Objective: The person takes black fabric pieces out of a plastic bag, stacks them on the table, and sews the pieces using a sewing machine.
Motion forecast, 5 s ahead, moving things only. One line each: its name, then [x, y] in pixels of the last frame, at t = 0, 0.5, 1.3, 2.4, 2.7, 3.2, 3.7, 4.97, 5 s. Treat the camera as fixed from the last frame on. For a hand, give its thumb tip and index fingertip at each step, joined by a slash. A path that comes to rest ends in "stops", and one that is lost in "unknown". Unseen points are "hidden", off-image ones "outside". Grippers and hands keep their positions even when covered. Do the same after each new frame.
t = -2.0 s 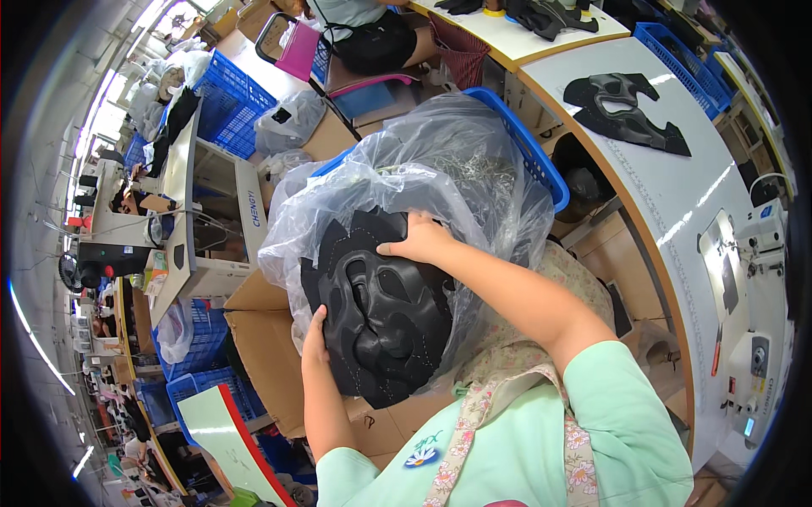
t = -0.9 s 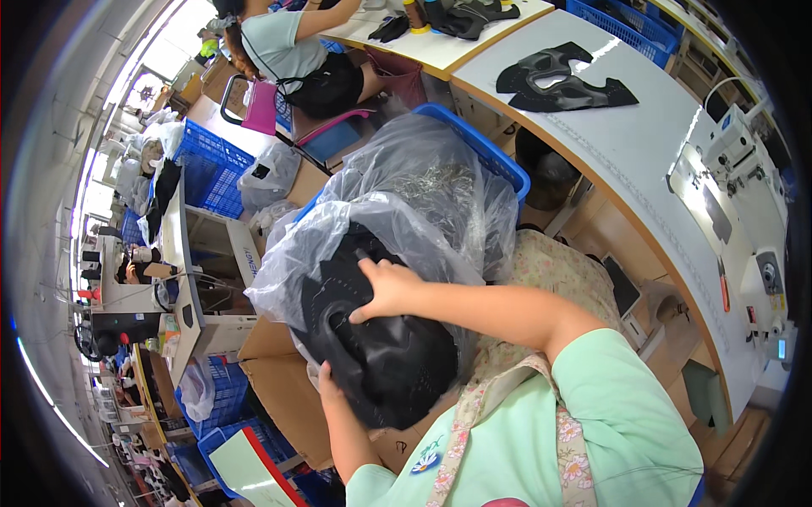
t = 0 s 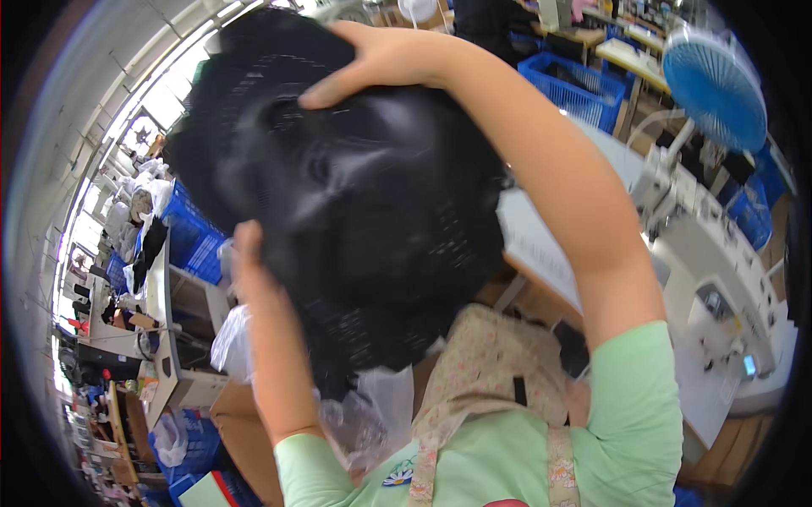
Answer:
stack of black fabric pieces: [343, 203] [466, 160] [491, 161] [496, 152] [485, 150] [449, 180] stops
clear plastic bag of fabric: [355, 412] [355, 412] [355, 412] [355, 412] [355, 412] [355, 412] [295, 337] [343, 332] [339, 331]
left hand: [251, 225]/[262, 211] [501, 178]/[506, 187] [504, 211]/[514, 219] [465, 169]/[439, 163] [436, 172]/[401, 157] [258, 295]/[252, 255] [267, 387]/[226, 379] [280, 344]/[286, 345] [276, 342]/[282, 345]
right hand: [317, 115]/[310, 59] [446, 139]/[434, 127] [497, 182]/[496, 150] [533, 138]/[551, 134] [531, 123]/[559, 126] [362, 319]/[357, 257] [388, 267]/[369, 254] [347, 312]/[348, 279] [362, 308]/[363, 275]

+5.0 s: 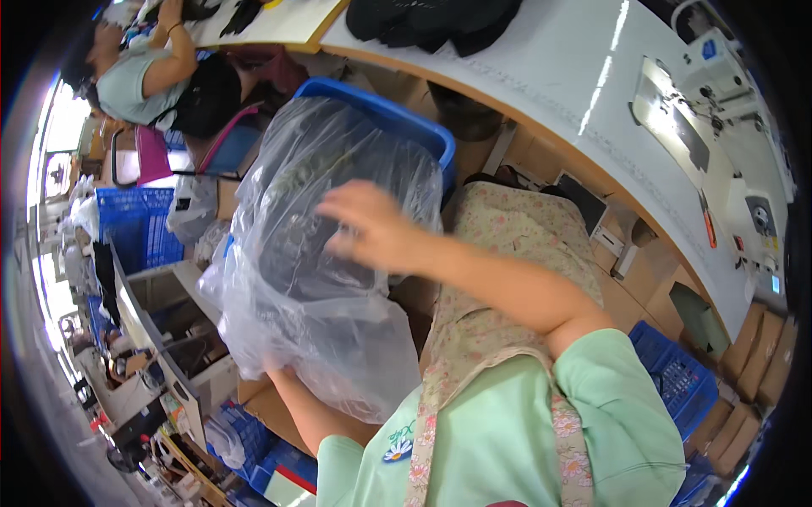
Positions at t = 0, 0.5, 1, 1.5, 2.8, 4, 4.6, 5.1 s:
clear plastic bag of fabric: [320, 269] [274, 305] [273, 332] [292, 284] [284, 305] [280, 290] [303, 244] [303, 244]
left hand: [259, 316]/[267, 313] [163, 326]/[171, 337] [176, 327]/[184, 331] [219, 326]/[222, 328] [324, 256]/[309, 224] [327, 228]/[311, 200] [450, 220]/[447, 234] [422, 247]/[422, 256]
right hand: [339, 253]/[322, 207] [373, 200]/[384, 197] [422, 191]/[427, 186] [371, 158]/[398, 123] [343, 327]/[336, 319] [332, 317]/[322, 286] [616, 283]/[610, 285] [603, 287]/[597, 280]

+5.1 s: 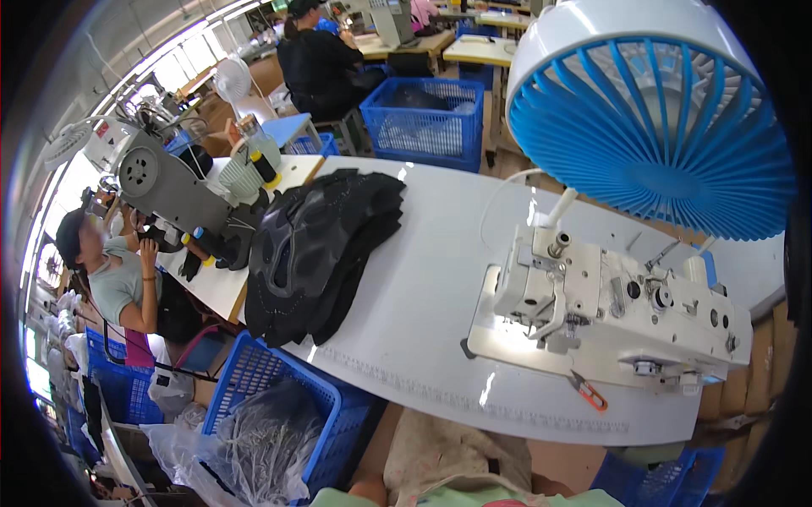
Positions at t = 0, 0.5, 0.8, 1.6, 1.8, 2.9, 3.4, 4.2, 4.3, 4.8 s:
orange thread snips: [589, 393] [589, 393] [579, 377] [616, 378] stops
black fabric shoe upper: hidden hidden hidden hidden [311, 226] [439, 193] [467, 205] [476, 305] stops
left hand: [356, 454]/[362, 459] [370, 417]/[374, 422] [425, 358]/[420, 357] [356, 283]/[355, 280] [258, 258]/[240, 252] [431, 226]/[424, 220] [478, 259]/[476, 249] [475, 321]/[462, 307] [473, 322]/[462, 308] [476, 313]/[465, 302]
right hand: [541, 442]/[535, 437] [555, 436]/[550, 432] [571, 399]/[580, 383] [588, 396]/[594, 384] [581, 390]/[587, 376] [538, 314]/[537, 302] [529, 304]/[528, 294] [520, 338]/[518, 331] [520, 339]/[518, 333] [516, 337]/[513, 327]

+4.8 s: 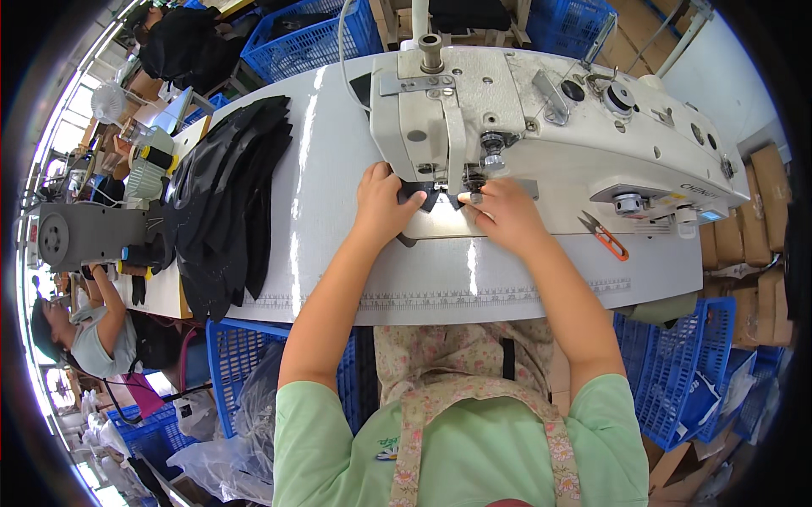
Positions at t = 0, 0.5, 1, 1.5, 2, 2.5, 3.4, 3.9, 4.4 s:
black fabric shoe upper: [416, 193] [416, 194] [419, 192] [420, 192] [423, 193] [421, 188] [384, 37] [378, 37] [389, 45]
left hand: [419, 198]/[403, 190] [420, 197]/[411, 181] [422, 194]/[412, 181] [424, 196]/[412, 192] [424, 198]/[418, 186] [425, 196]/[420, 181] [422, 181]/[420, 166] [415, 185]/[416, 174] [403, 163]/[400, 150]

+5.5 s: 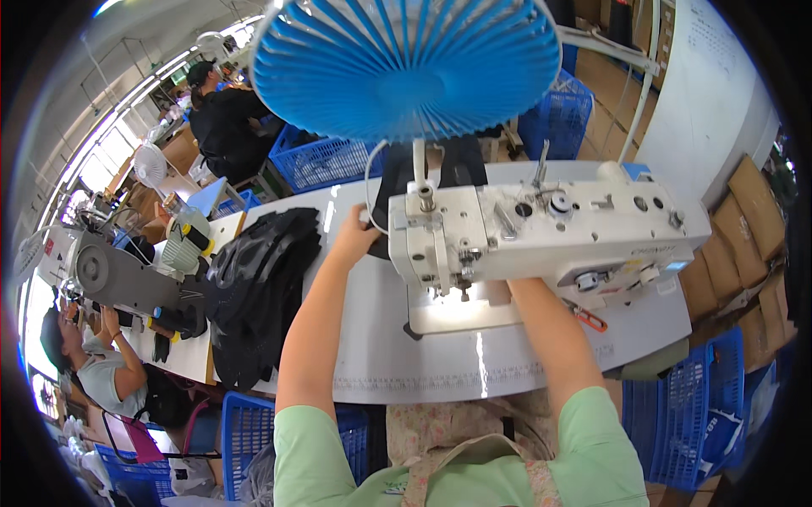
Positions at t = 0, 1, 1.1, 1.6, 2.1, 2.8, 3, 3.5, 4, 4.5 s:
black fabric shoe upper: [425, 171] [438, 297] [439, 299] [439, 301] [443, 305] [444, 306] [445, 305] [443, 301] [444, 298] [459, 166]
left hand: [380, 236]/[373, 211] [428, 329]/[434, 316] [426, 331]/[436, 313] [427, 330]/[438, 312] [429, 319]/[437, 304] [430, 319]/[437, 304] [428, 320]/[437, 303] [428, 321]/[436, 307] [428, 316]/[435, 309] [428, 306]/[429, 303]
right hand: [477, 247]/[472, 238] [474, 319]/[472, 312] [472, 324]/[471, 318] [471, 327]/[468, 315] [471, 318]/[467, 310] [473, 317]/[469, 313] [472, 317]/[469, 313] [473, 317]/[467, 310] [474, 316]/[468, 309] [475, 310]/[465, 303]

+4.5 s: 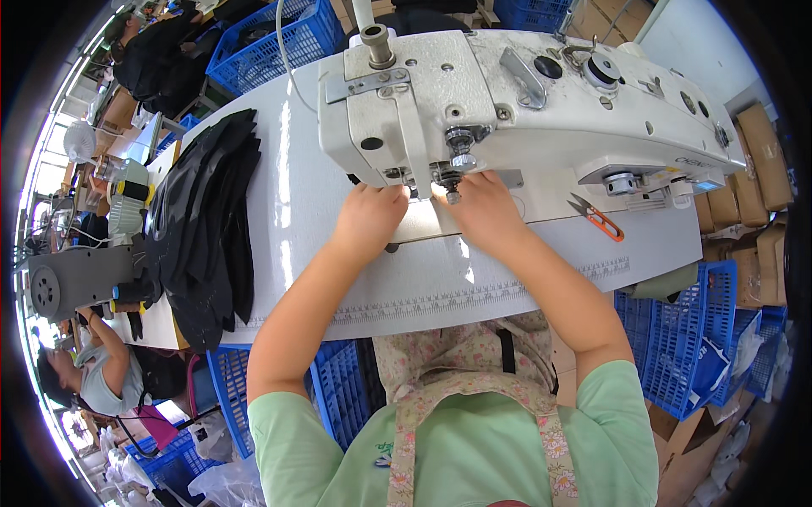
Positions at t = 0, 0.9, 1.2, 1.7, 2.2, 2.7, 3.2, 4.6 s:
black fabric shoe upper: [419, 25] [418, 22] [416, 22] [420, 23] [405, 32] [313, 228] [243, 384] hidden
left hand: [397, 207]/[397, 202] [394, 195]/[390, 196] [392, 196]/[389, 197] [392, 193]/[391, 194] [399, 179]/[402, 170] [368, 306]/[358, 278] [282, 382]/[283, 375] [152, 257]/[158, 261]
right hand: [458, 206]/[444, 198] [459, 203]/[449, 200] [462, 204]/[453, 202] [458, 202]/[460, 203] [453, 195]/[453, 188] [470, 179]/[458, 165] [471, 179]/[458, 161] [462, 184]/[463, 173]

